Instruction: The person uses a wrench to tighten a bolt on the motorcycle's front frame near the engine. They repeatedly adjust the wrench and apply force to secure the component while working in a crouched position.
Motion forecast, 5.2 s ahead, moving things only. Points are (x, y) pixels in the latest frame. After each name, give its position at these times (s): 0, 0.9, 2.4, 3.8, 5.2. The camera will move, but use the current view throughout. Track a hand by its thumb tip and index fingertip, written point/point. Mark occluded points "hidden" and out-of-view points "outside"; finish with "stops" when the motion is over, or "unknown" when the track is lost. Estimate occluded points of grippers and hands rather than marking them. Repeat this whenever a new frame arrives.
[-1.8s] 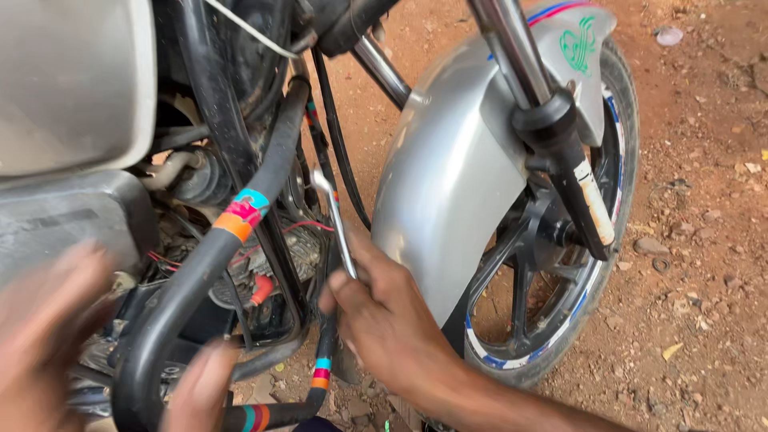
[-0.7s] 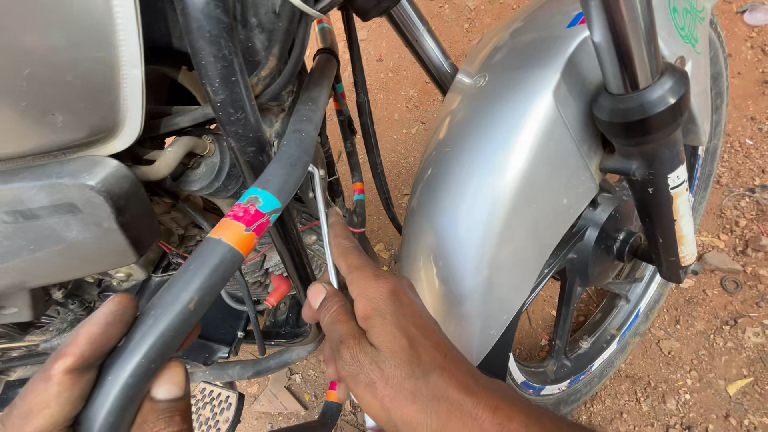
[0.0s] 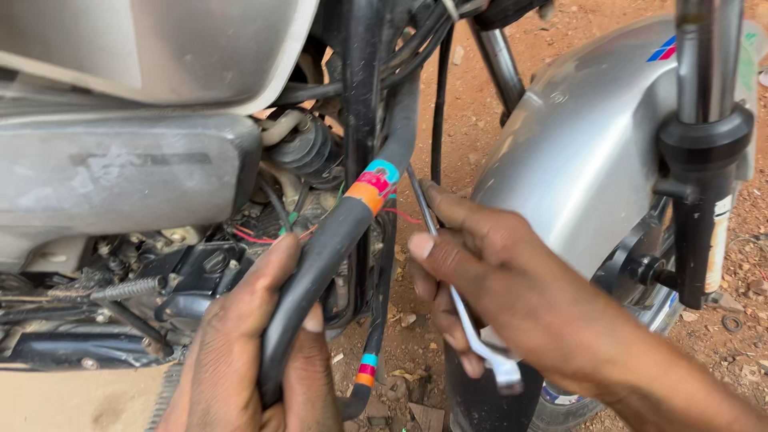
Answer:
silver ring wrench: (449, 278) (386, 259) (423, 179) (405, 205) (589, 374)
left hand: (302, 295)/(276, 246) (195, 376)/(248, 264) (173, 285)/(219, 221) (163, 272)/(189, 218) (215, 314)/(259, 236)
right hand: (417, 247)/(403, 247) (364, 276)/(399, 194) (407, 179)/(383, 178) (368, 204)/(365, 208) (541, 364)/(525, 326)

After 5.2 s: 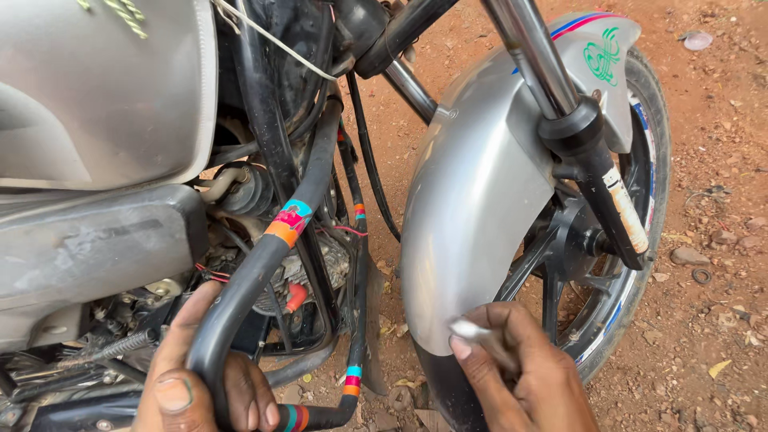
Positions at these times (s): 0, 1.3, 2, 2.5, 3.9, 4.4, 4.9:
silver ring wrench: (492, 348) (336, 294) (346, 241) (352, 205) (364, 285) (361, 293) (347, 304)
left hand: (169, 369)/(213, 292) (167, 390)/(207, 305) (188, 385)/(225, 307) (217, 391)/(241, 288) (172, 396)/(211, 304) (186, 362)/(212, 304) (181, 376)/(211, 309)
right hand: (448, 348)/(442, 319) (311, 280)/(333, 214) (338, 241)/(354, 199) (345, 214)/(356, 175) (327, 211)/(328, 167) (319, 219)/(315, 199) (317, 230)/(319, 206)

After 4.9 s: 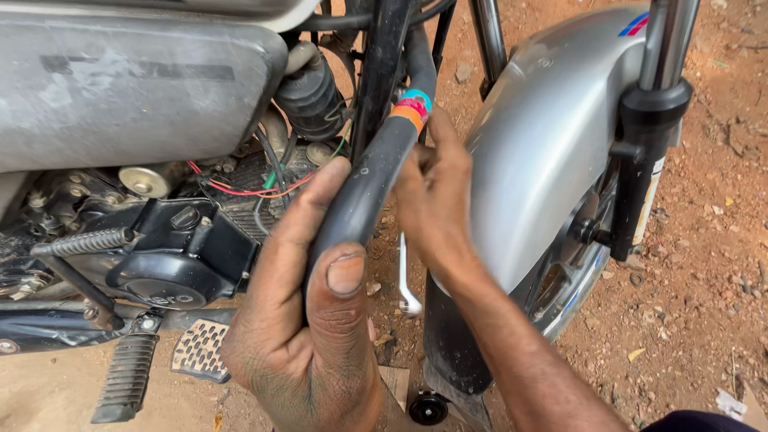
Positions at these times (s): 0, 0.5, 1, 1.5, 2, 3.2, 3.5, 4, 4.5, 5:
silver ring wrench: (403, 238) (428, 206) (467, 203) (410, 261) (424, 223) (383, 203) (426, 185) (431, 188) (437, 192) (426, 225)
left hand: (347, 239)/(322, 184) (361, 230)/(324, 176) (350, 258)/(328, 174) (318, 253)/(322, 205) (469, 181)/(412, 78) (407, 193)/(350, 123) (435, 207)/(369, 175) (439, 227)/(377, 197) (414, 224)/(360, 209) (420, 243)/(364, 215)
right hand: (393, 145)/(400, 120) (411, 121)/(399, 110) (448, 129)/(435, 117) (397, 162)/(402, 155) (422, 154)/(433, 87) (386, 166)/(400, 109) (413, 139)/(403, 110) (403, 162)/(404, 118) (425, 128)/(409, 107) (405, 160)/(406, 112)

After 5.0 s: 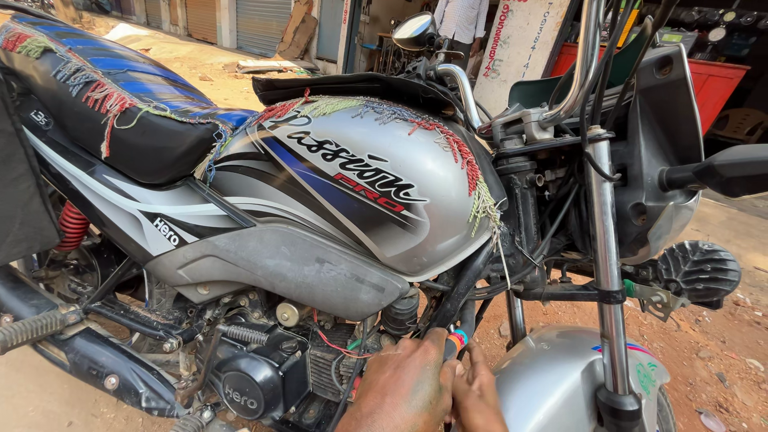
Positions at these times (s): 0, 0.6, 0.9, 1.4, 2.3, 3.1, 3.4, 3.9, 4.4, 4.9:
silver ring wrench: (448, 408) (429, 429) (443, 414) (474, 402) (451, 381) (457, 396) (464, 357) (486, 417) (427, 416) (433, 408)
left hand: (450, 370)/(432, 355) (457, 363)/(442, 347) (456, 336)/(448, 344) (458, 338)/(449, 354) (446, 344)/(435, 360) (457, 346)/(443, 343) (450, 345)/(439, 338) (490, 360)/(470, 363) (440, 344)/(429, 345) (464, 340)/(453, 329)
right hand: (449, 360)/(458, 336) (433, 364)/(467, 344) (451, 355)/(457, 338) (474, 352)/(468, 344) (464, 332)/(457, 331) (462, 339)/(458, 335) (450, 339)/(447, 341) (504, 348)/(492, 354) (448, 344)/(443, 338) (461, 346)/(463, 337)

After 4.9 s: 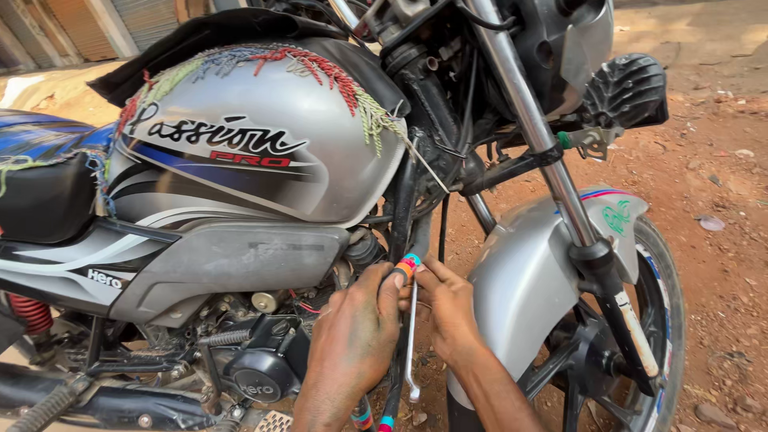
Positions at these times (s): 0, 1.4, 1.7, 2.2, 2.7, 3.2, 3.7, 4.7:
silver ring wrench: (412, 336) (418, 319) (407, 321) (442, 303) (408, 306) (429, 313) (449, 320) (411, 327)
left hand: (394, 275)/(388, 265) (405, 272)/(390, 261) (368, 251)/(341, 233) (369, 254)/(359, 242) (364, 254)/(362, 238) (363, 264)/(370, 256) (365, 272)/(373, 264) (359, 275)/(368, 263)
right hand: (418, 269)/(419, 259) (414, 283)/(425, 266) (414, 265)/(421, 254) (431, 264)/(419, 261) (415, 261)/(406, 254) (412, 288)/(431, 256) (430, 272)/(420, 263) (414, 283)/(426, 255)

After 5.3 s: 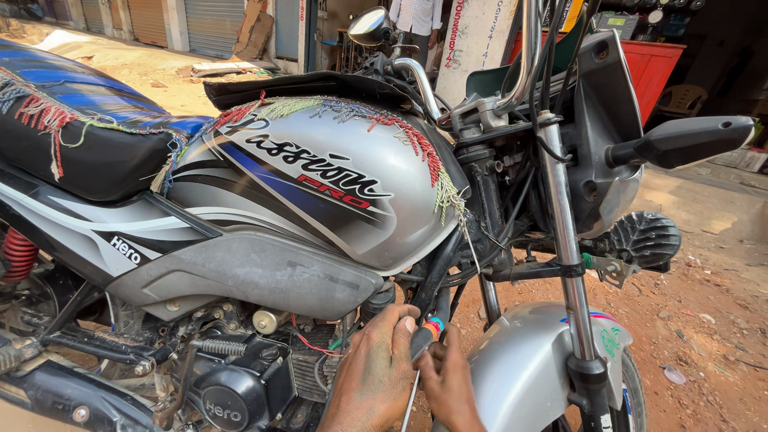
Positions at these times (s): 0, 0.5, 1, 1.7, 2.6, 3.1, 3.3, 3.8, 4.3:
silver ring wrench: (413, 394) (449, 386) (433, 369) (418, 395) (432, 396) (415, 405) (440, 395) (428, 387) (419, 389)
right hand: (425, 349)/(440, 328) (440, 334)/(437, 320) (441, 333)/(430, 327) (432, 348)/(445, 330) (436, 346)/(433, 334) (428, 348)/(437, 334) (436, 334)/(430, 327) (432, 344)/(439, 328) (432, 340)/(434, 333)

